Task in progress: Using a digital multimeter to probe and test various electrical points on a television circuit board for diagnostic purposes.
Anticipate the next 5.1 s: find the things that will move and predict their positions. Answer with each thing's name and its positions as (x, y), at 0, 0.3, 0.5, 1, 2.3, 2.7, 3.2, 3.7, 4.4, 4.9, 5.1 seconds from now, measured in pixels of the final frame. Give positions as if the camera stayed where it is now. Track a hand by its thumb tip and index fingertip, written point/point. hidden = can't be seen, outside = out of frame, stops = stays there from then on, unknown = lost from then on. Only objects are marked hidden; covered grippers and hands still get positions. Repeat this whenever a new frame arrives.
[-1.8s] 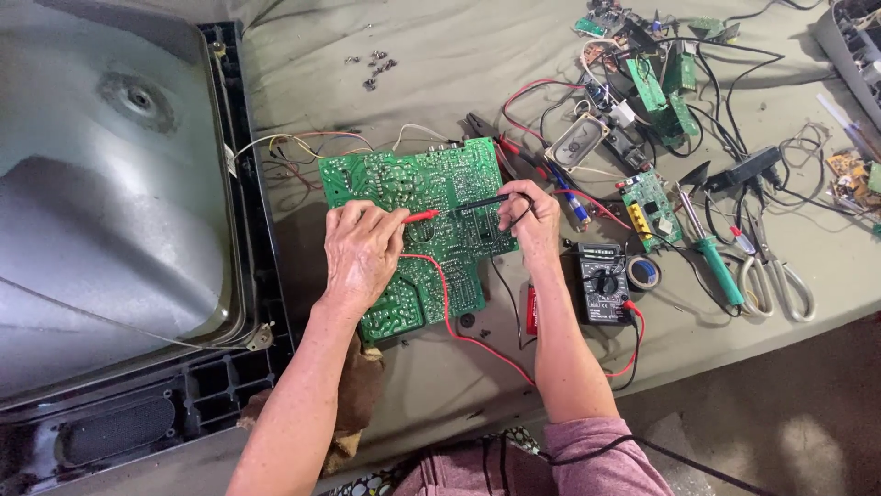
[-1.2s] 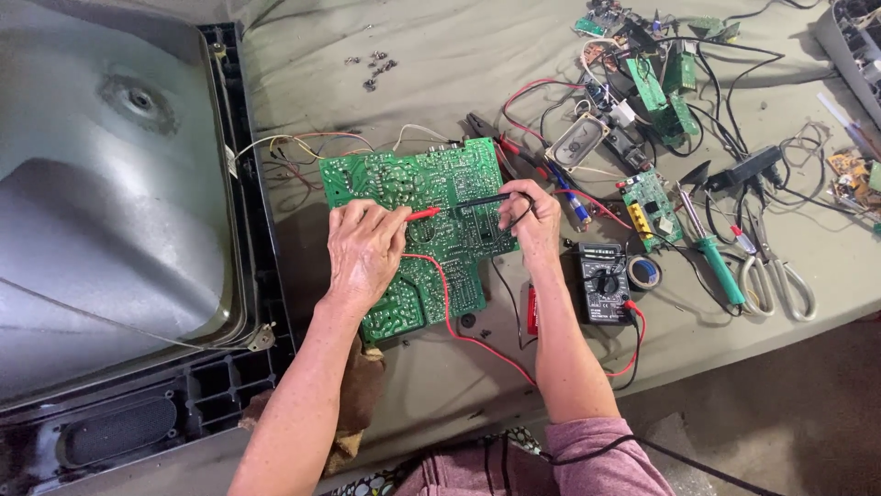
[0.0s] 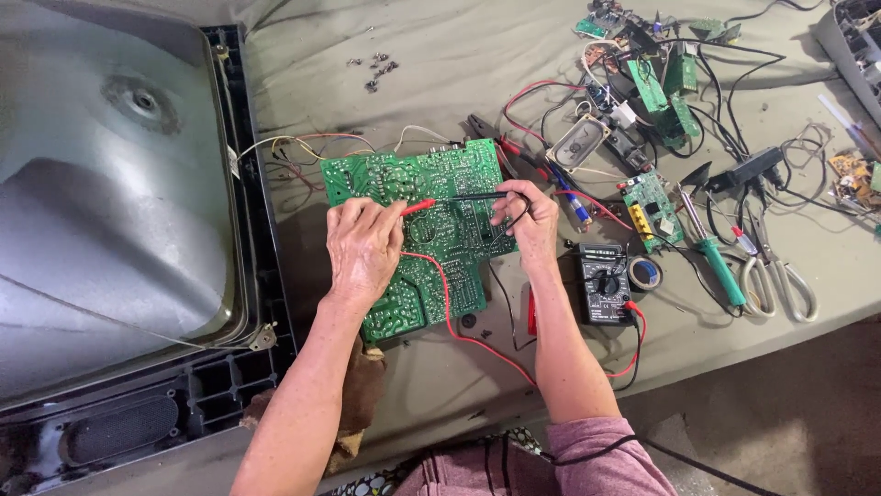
left hand: (393, 217)/(403, 209) (392, 215)/(403, 208) (393, 214)/(404, 208) (392, 212)/(402, 204) (391, 211)/(399, 203) (399, 212)/(406, 205) (398, 211)/(406, 201) (399, 210)/(409, 202) (395, 209)/(406, 195) (393, 206)/(404, 193) (391, 205)/(400, 191)

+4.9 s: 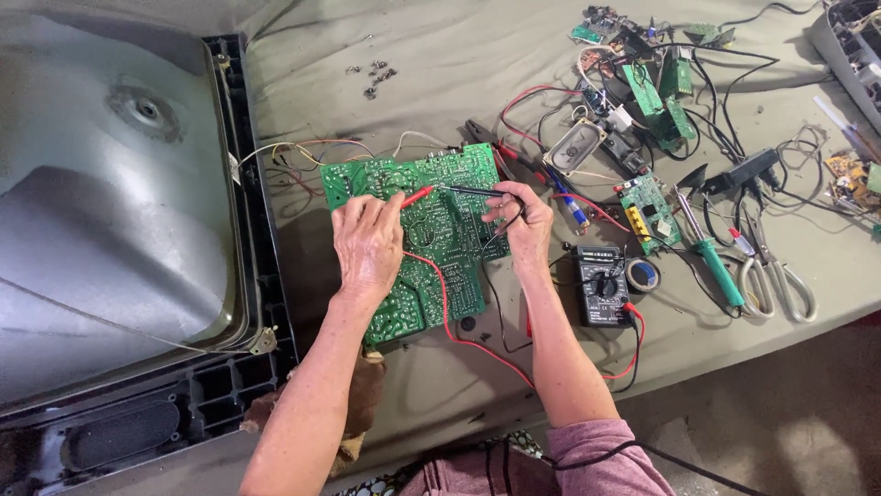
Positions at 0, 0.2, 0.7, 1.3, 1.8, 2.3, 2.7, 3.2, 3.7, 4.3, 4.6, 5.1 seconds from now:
red multimeter probe: (413, 198) (410, 197) (413, 198) (414, 198) (426, 198) (423, 181) (406, 191) (415, 194) stops
left hand: (391, 211)/(402, 197) (389, 209)/(398, 196) (391, 210)/(403, 197) (393, 213)/(401, 200) (403, 210)/(413, 198) (399, 193)/(411, 180) (383, 205)/(394, 192) (394, 204)/(404, 191) stops

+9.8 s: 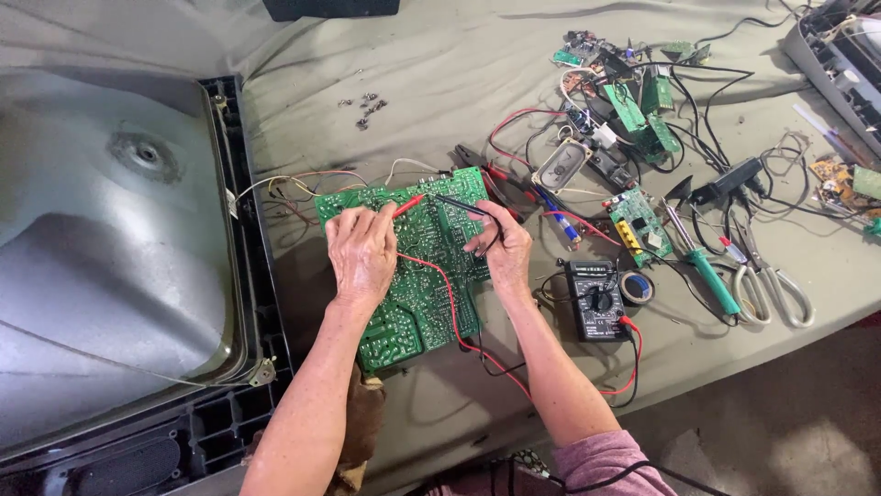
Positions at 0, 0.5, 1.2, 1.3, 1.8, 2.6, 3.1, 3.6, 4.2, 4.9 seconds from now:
black multimeter probe: (468, 207) (472, 182) (466, 193) (466, 191) (459, 194) (462, 194) (462, 196) stops
right hand: (486, 219)/(478, 205) (493, 183)/(483, 178) (489, 194)/(479, 191) (487, 195)/(479, 190) (482, 200)/(471, 195) (483, 200)/(474, 195) stops

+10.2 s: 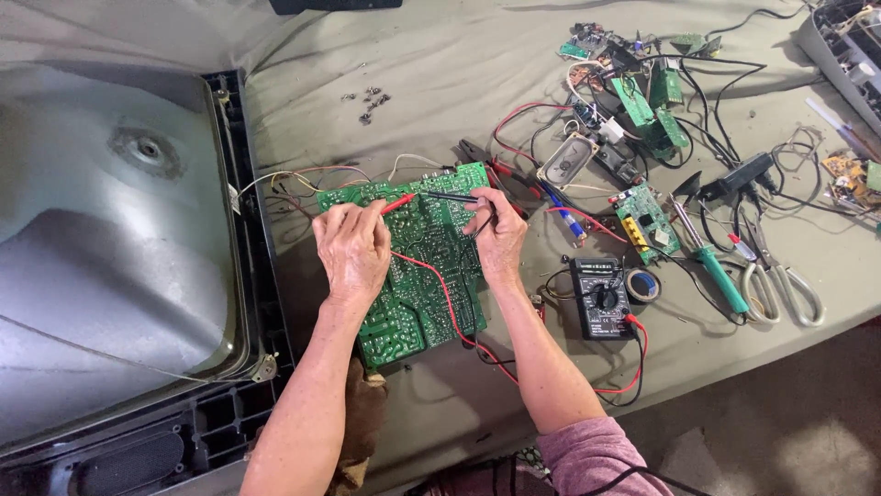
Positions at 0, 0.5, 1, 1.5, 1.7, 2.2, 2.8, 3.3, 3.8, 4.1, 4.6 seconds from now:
red multimeter probe: (394, 205) (389, 205) (391, 206) (386, 202) (387, 201) (382, 200) (374, 209) (360, 210) stops
black multimeter probe: (458, 197) (457, 197) (455, 197) (453, 197) (453, 197) (449, 197) (442, 199) (430, 201) stops
left hand: (374, 217)/(384, 206) (369, 217)/(379, 206) (371, 217)/(381, 205) (366, 215)/(375, 205) (367, 215)/(375, 204) (362, 214)/(371, 200) (353, 229)/(360, 213) (342, 228)/(348, 213) stops
right hand: (483, 201)/(471, 197) (481, 201)/(468, 197) (481, 200)/(469, 198) (476, 203)/(464, 198) (475, 203)/(463, 198) (471, 205)/(462, 197) (463, 204)/(451, 199) (452, 213)/(441, 202) stops

